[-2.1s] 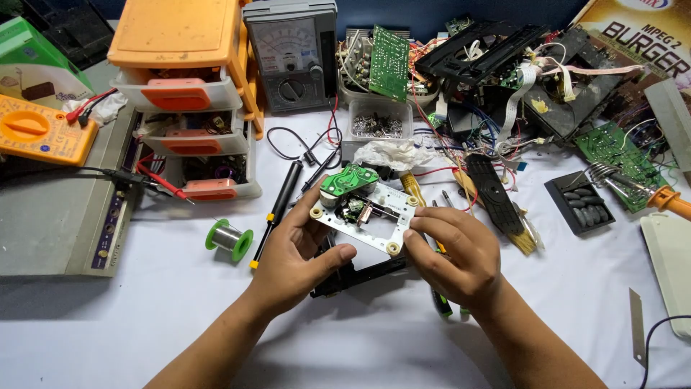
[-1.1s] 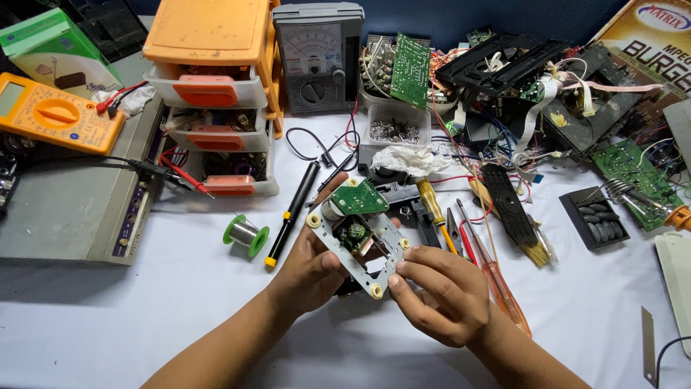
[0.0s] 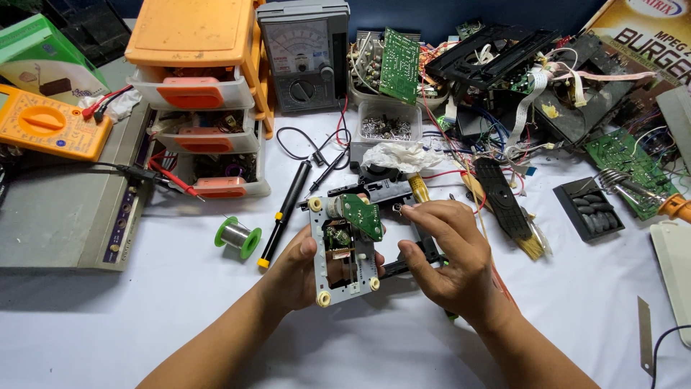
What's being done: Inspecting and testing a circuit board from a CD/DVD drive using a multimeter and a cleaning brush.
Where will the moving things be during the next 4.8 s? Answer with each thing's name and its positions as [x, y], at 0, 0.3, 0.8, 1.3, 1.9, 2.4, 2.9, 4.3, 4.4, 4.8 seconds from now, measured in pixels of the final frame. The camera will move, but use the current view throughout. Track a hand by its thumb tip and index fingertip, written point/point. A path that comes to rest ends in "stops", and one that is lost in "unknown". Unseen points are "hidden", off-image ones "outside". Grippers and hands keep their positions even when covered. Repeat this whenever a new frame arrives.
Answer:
metal CD/DVD laser mechanism with green circuit board: [345, 246] [347, 240] [363, 253] [369, 253] [370, 252] [369, 248] [364, 241] [375, 254] [375, 254] [384, 244]
left hand: [310, 244]/[363, 210] [323, 240]/[360, 213] [363, 262]/[374, 209] [371, 261]/[385, 215] [370, 264]/[379, 213] [366, 264]/[377, 205] [360, 247]/[366, 188] [379, 271]/[371, 193] [378, 274]/[367, 195] [385, 300]/[369, 200]
right hand: [403, 239]/[406, 210] [410, 232]/[413, 204] [394, 254]/[389, 209] [390, 259]/[391, 236] [389, 260]/[390, 239] [390, 257]/[394, 222] [388, 248]/[394, 198] [378, 263]/[391, 215] [378, 262]/[392, 214] [387, 261]/[420, 213]

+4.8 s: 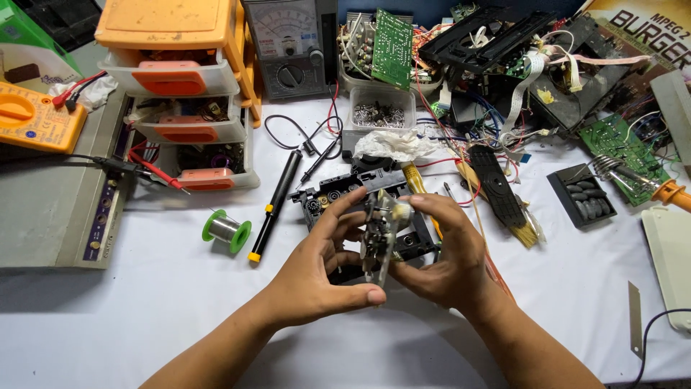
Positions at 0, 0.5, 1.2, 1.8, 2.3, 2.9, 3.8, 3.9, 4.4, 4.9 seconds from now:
metal CD/DVD laser mechanism with green circuit board: [379, 237] [392, 233] [393, 230] [393, 219] [388, 214] [388, 219] [387, 216] [387, 217] [386, 215] [382, 212]
left hand: [382, 295]/[363, 191] [373, 298]/[366, 210] [368, 291]/[365, 222] [368, 268]/[358, 208] [368, 268]/[357, 202] [371, 278]/[355, 215] [367, 272]/[357, 215] [368, 273]/[358, 214] [365, 272]/[351, 218] [354, 249]/[357, 206]
right hand: [382, 254]/[417, 204] [390, 252]/[433, 197] [384, 249]/[426, 198] [389, 248]/[428, 190] [397, 238]/[434, 203] [393, 242]/[427, 199] [396, 234]/[430, 197] [395, 235]/[429, 198] [399, 235]/[430, 199] [388, 231]/[419, 187]

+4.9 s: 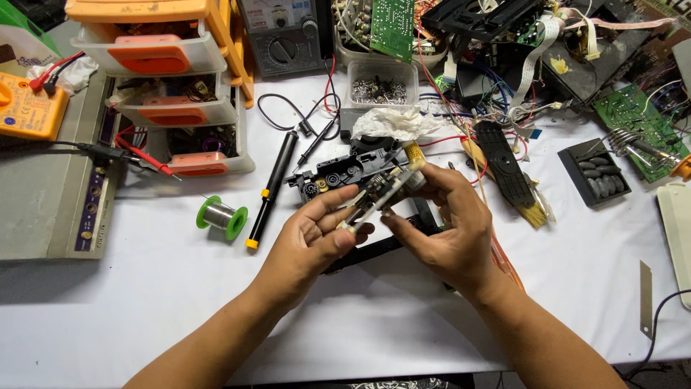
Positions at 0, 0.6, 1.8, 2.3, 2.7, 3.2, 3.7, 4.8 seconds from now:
metal CD/DVD laser mechanism with green circuit board: [382, 196] [374, 190] [382, 217] [386, 223] [392, 224] [387, 226] [386, 224] [381, 227]
left hand: [353, 236]/[356, 190] [325, 201]/[363, 203] [368, 239]/[371, 214] [371, 244]/[371, 221] [371, 251]/[376, 229] [365, 255]/[358, 228] [363, 251]/[363, 229] [357, 257]/[358, 233]
right hand: [390, 215]/[423, 168] [402, 199]/[409, 169] [398, 215]/[394, 185] [398, 216]/[391, 185] [396, 215]/[386, 188] [394, 213]/[384, 191] [394, 214]/[384, 190] [395, 219]/[383, 195]

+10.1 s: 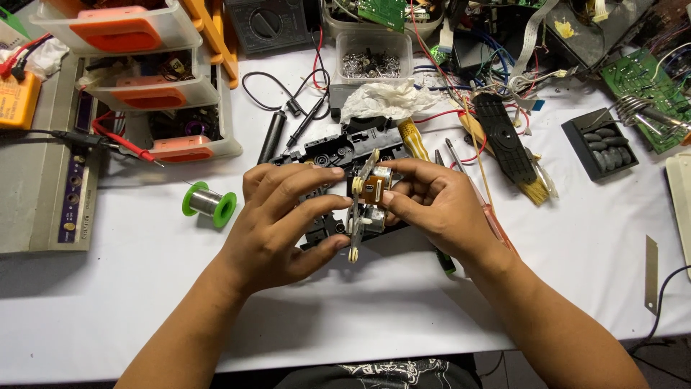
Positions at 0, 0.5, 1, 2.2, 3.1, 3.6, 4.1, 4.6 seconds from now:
metal CD/DVD laser mechanism with green circuit board: [365, 203] [368, 199] [368, 201] [382, 170] [367, 182] [360, 184] [353, 182] [355, 180]
left hand: [348, 238]/[345, 204] [347, 230]/[341, 203] [320, 248]/[310, 142] [319, 198]/[316, 191] [297, 183]/[303, 169] [302, 180]/[308, 172] [309, 179]/[312, 169] [312, 181]/[312, 170]
right hand: [385, 199]/[380, 167] [387, 196]/[385, 162] [385, 201]/[395, 157] [413, 181]/[438, 165] [419, 207]/[440, 194] [407, 201]/[424, 187] [411, 203]/[418, 190] [412, 203]/[419, 190]

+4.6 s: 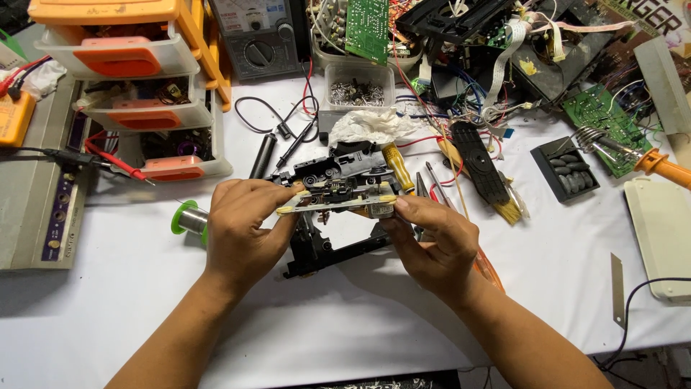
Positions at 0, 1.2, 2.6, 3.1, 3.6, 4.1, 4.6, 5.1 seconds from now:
metal CD/DVD laser mechanism with green circuit board: [341, 199] [338, 208] [350, 216] [355, 193] [354, 197] [354, 199] [351, 206] [369, 211]
left hand: [300, 200]/[301, 189] [284, 193]/[291, 185] [292, 200]/[295, 200] [297, 202]/[299, 202] [295, 201]/[297, 200] [294, 201]/[295, 202] [290, 202]/[296, 202] [306, 223]/[311, 223]
right hand: [394, 220]/[400, 208] [388, 224]/[387, 225] [397, 226]/[411, 215] [410, 212]/[419, 195] [406, 215]/[416, 199] [403, 215]/[416, 202] [401, 220]/[415, 209] [413, 205]/[424, 192]

